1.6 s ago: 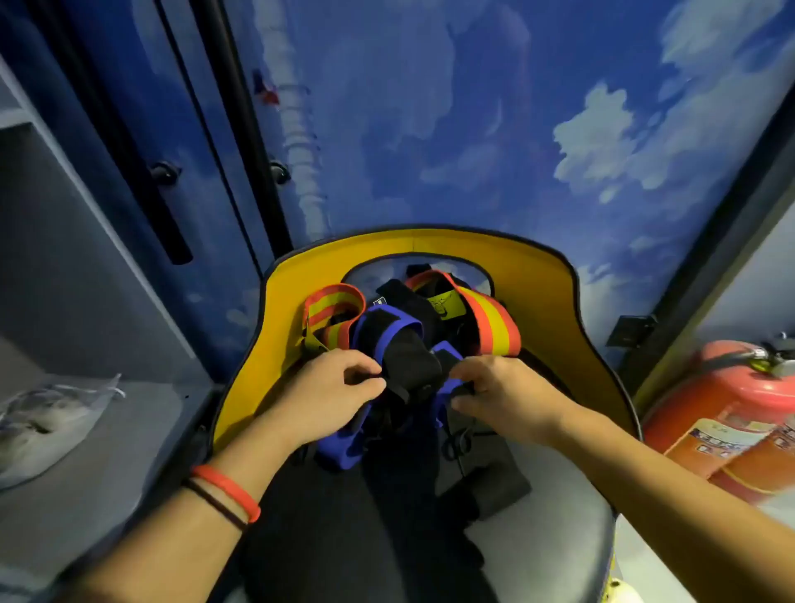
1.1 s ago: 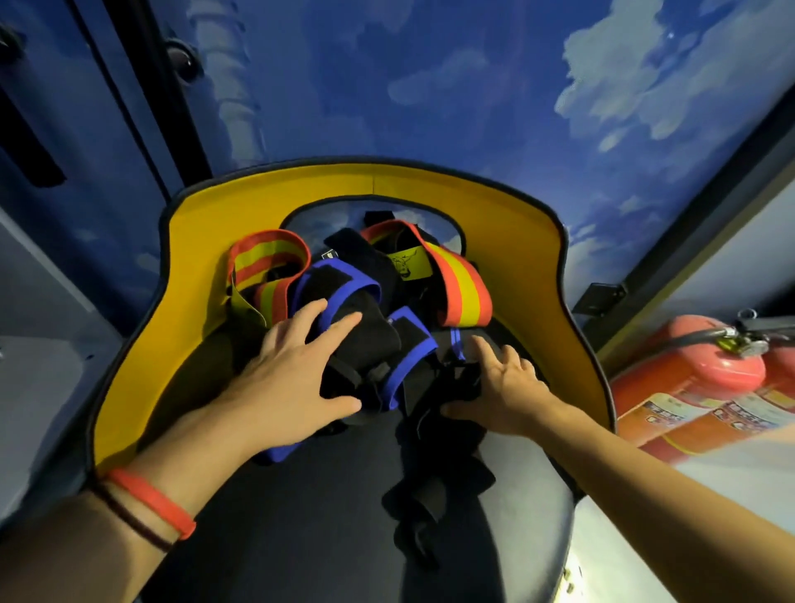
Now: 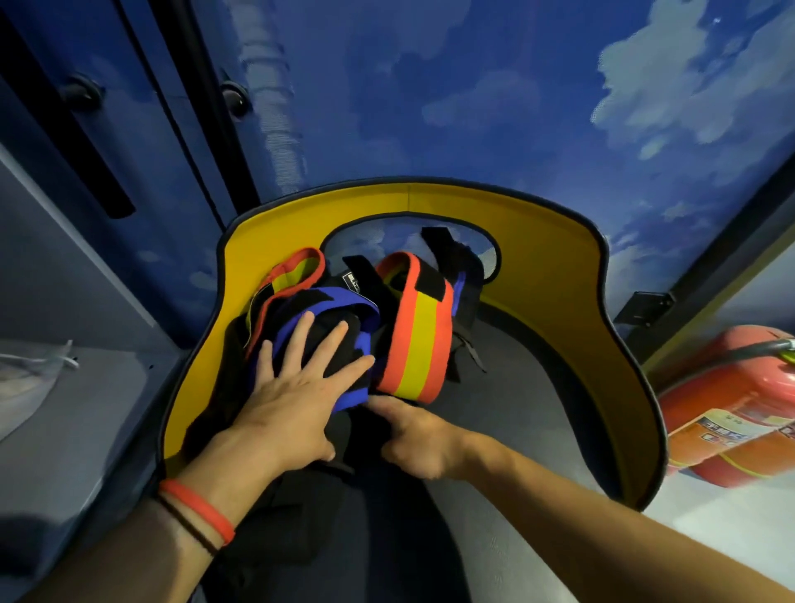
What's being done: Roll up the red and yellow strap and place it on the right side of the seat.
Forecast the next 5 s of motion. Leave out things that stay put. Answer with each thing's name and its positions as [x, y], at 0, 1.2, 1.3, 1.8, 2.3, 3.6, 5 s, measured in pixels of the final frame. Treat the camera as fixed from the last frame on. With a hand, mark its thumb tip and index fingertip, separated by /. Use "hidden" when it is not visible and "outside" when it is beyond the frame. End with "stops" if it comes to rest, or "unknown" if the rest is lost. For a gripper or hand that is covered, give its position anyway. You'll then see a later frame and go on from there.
red and yellow strap: [419, 336] [494, 485] [497, 487] [470, 427] [473, 456] [463, 463] [476, 445]
bundle of black and blue straps: [325, 336] [323, 344] [326, 344] [319, 361] [311, 367] [326, 355] [332, 352]
left hand: [332, 452]/[369, 348] [365, 439]/[371, 364] [397, 416]/[395, 356] [408, 411]/[465, 363] [406, 382]/[423, 329] [421, 350]/[441, 356] [437, 353]/[447, 321]
right hand: [388, 448]/[350, 400] [523, 524]/[524, 516] [517, 523]/[536, 524] [502, 344]/[530, 336] [545, 378]/[562, 386] [512, 367]/[508, 368] [547, 323]/[551, 360]

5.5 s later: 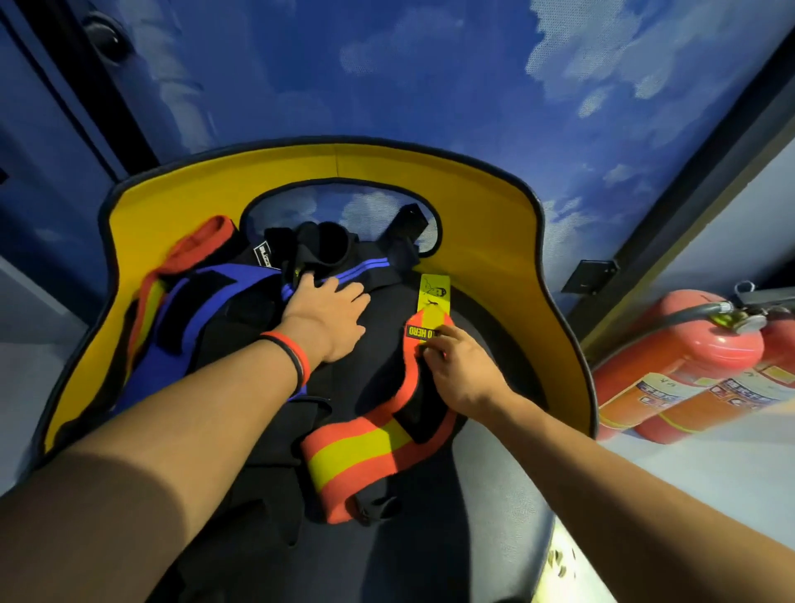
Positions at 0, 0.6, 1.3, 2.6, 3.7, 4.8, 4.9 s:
red and yellow strap: [391, 435] [388, 442] [408, 509] [421, 523] [414, 519] stops
red and yellow strap: [178, 267] [178, 267] [178, 267] [178, 267] [166, 268] [291, 339] [298, 373]
bundle of black and blue straps: [236, 323] [235, 360] [235, 360] [235, 360] [248, 348] [217, 340] [217, 340]
left hand: [364, 321]/[365, 288] [412, 371]/[390, 392] [400, 425]/[380, 411] [420, 526]/[413, 429] [260, 375]/[244, 317] [266, 303]/[272, 299] [261, 323]/[274, 310]
right hand: [428, 345]/[423, 355] [439, 396]/[454, 404] outside/[447, 563] [467, 462]/[435, 414] [174, 273]/[175, 270] [342, 431]/[341, 430] [353, 460]/[340, 460]

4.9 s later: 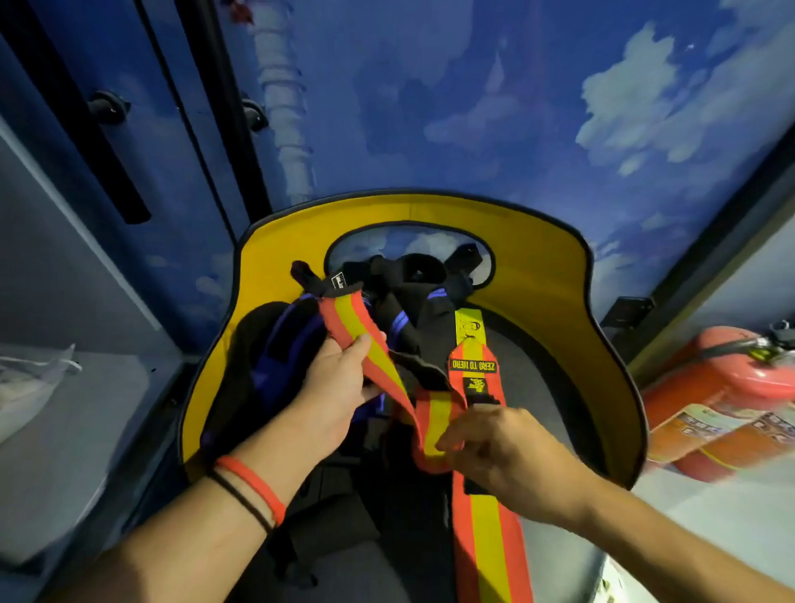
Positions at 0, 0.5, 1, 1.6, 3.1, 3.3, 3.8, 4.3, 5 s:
red and yellow strap: [487, 528] [487, 528] [487, 528] [487, 528] [528, 510] [514, 472] [488, 442] [487, 444] [486, 450]
red and yellow strap: [395, 379] [405, 413] [446, 440] [472, 491] [492, 529] [562, 512] [546, 493] [537, 491] [526, 500]
left hand: [366, 337]/[374, 327] [373, 340]/[385, 335] [357, 368]/[388, 331] [446, 415]/[429, 388] [479, 376]/[487, 363] [494, 324]/[504, 346] [480, 320]/[455, 294] [485, 316]/[471, 291] [484, 303]/[460, 299]
right hand: [447, 452]/[435, 452] [462, 367]/[468, 383] [549, 354]/[550, 361] [488, 362]/[481, 349] [494, 404]/[501, 366] [494, 370]/[520, 352] [477, 364]/[483, 300] [457, 374]/[476, 300] [448, 369]/[475, 289]

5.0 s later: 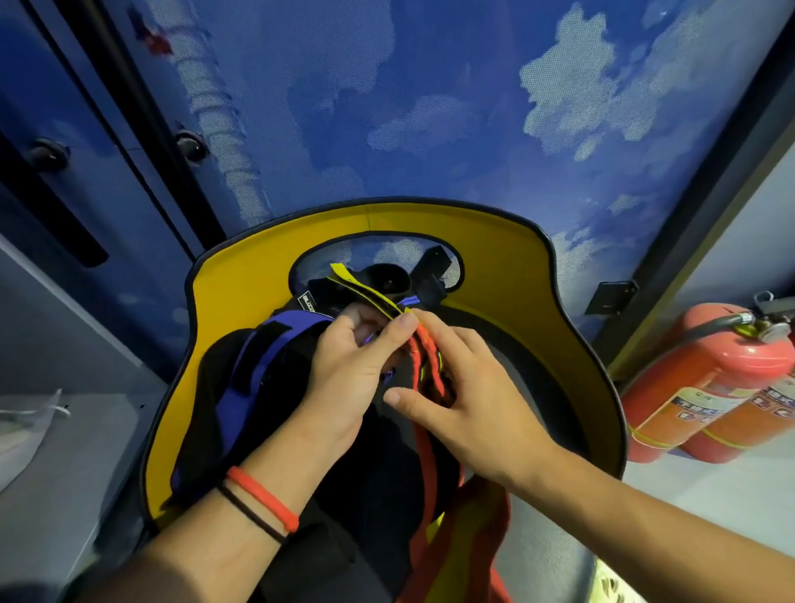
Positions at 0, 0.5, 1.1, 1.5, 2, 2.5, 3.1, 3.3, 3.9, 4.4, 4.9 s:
red and yellow strap: [426, 479] [452, 457] [427, 365] [496, 518] [498, 502] [495, 495] [489, 513] [469, 400] [455, 428] [467, 465] [471, 501]
red and yellow strap: [472, 528] [497, 519] [533, 545] [537, 539] [513, 521] [499, 513] [492, 523] [464, 396] [451, 414] [461, 449] [466, 478]
left hand: [423, 318]/[404, 313] [419, 328]/[420, 315] [385, 315]/[390, 321] [400, 303]/[403, 312] [427, 365]/[448, 338] [425, 347]/[448, 334] [444, 366]/[456, 356] [455, 385]/[449, 363] [456, 398]/[443, 361] [458, 395]/[454, 387] [468, 423]/[453, 398]
right hand: [388, 392]/[412, 304] [448, 347]/[440, 369] [391, 414]/[456, 314] [396, 408]/[447, 326] [410, 400]/[480, 341] [426, 415]/[460, 371] [423, 422]/[456, 378] [430, 451]/[461, 402] [418, 465]/[459, 408] [433, 565]/[471, 480] outside/[487, 580]

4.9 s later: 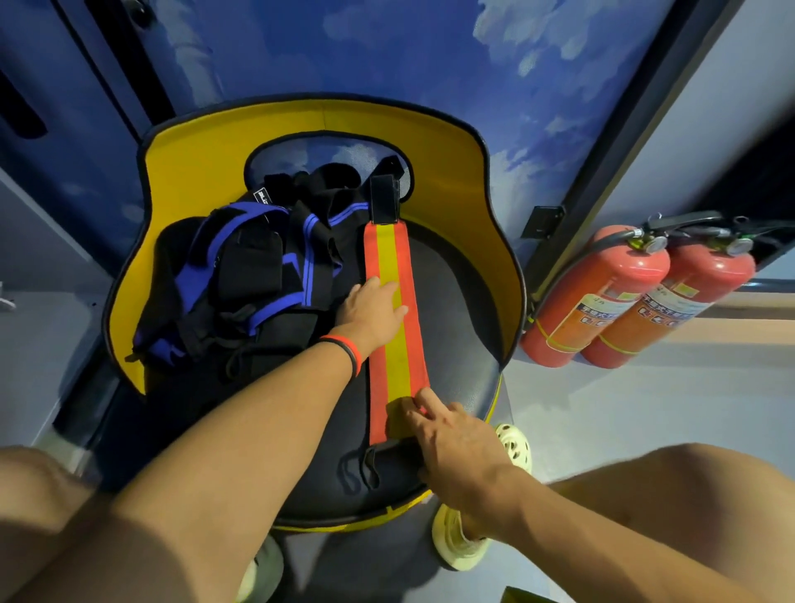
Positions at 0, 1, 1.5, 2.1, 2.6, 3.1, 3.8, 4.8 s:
red and yellow strap: [395, 342] [398, 336] [399, 336] [398, 329] [397, 325] [397, 323] [399, 345] [404, 340]
red and yellow strap: [397, 342] [400, 336] [399, 336] [398, 329] [397, 325] [397, 323] [399, 345] [404, 340]
left hand: [404, 304]/[394, 288] [395, 456]/[402, 419] [392, 447]/[396, 432] [385, 412]/[387, 414] [395, 446]/[393, 420] [386, 391]/[389, 393] [395, 434]/[381, 415] [403, 432]/[383, 416]
right hand: [420, 455]/[405, 408] [429, 425]/[419, 424] [423, 452]/[415, 430] [426, 413]/[422, 413] [419, 397]/[423, 397] [426, 420]/[423, 395] [421, 418]/[421, 424] [420, 429]/[417, 406]

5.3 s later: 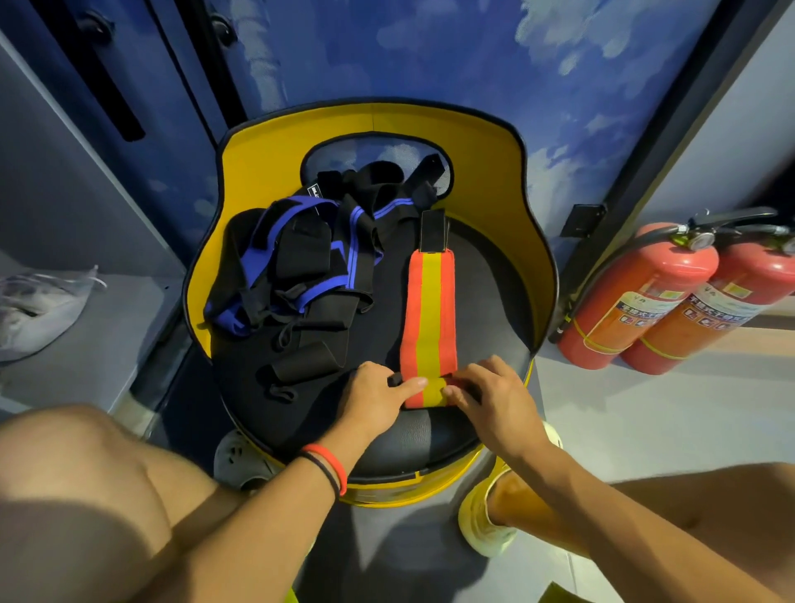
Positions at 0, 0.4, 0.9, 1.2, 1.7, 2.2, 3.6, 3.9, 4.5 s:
red and yellow strap: [430, 323] [431, 319] [430, 315] [430, 310] [441, 322] [446, 320] [428, 324] [430, 317] [434, 326]
red and yellow strap: [430, 323] [431, 319] [430, 315] [430, 310] [441, 322] [446, 320] [428, 324] [430, 317] [434, 326]
left hand: [425, 378]/[389, 399] [423, 363]/[406, 351] [417, 355]/[406, 347] [410, 344]/[415, 355] [419, 364]/[415, 358] [435, 347]/[423, 350] [429, 352]/[405, 378] [431, 333]/[401, 351] [435, 362]/[419, 344]
right hand: [446, 390]/[452, 378] [453, 398]/[448, 369] [446, 393]/[442, 364] [441, 378]/[439, 353] [444, 363]/[446, 363] [452, 365]/[457, 370] [440, 356]/[461, 365] [447, 388]/[449, 336] [446, 364]/[450, 338]

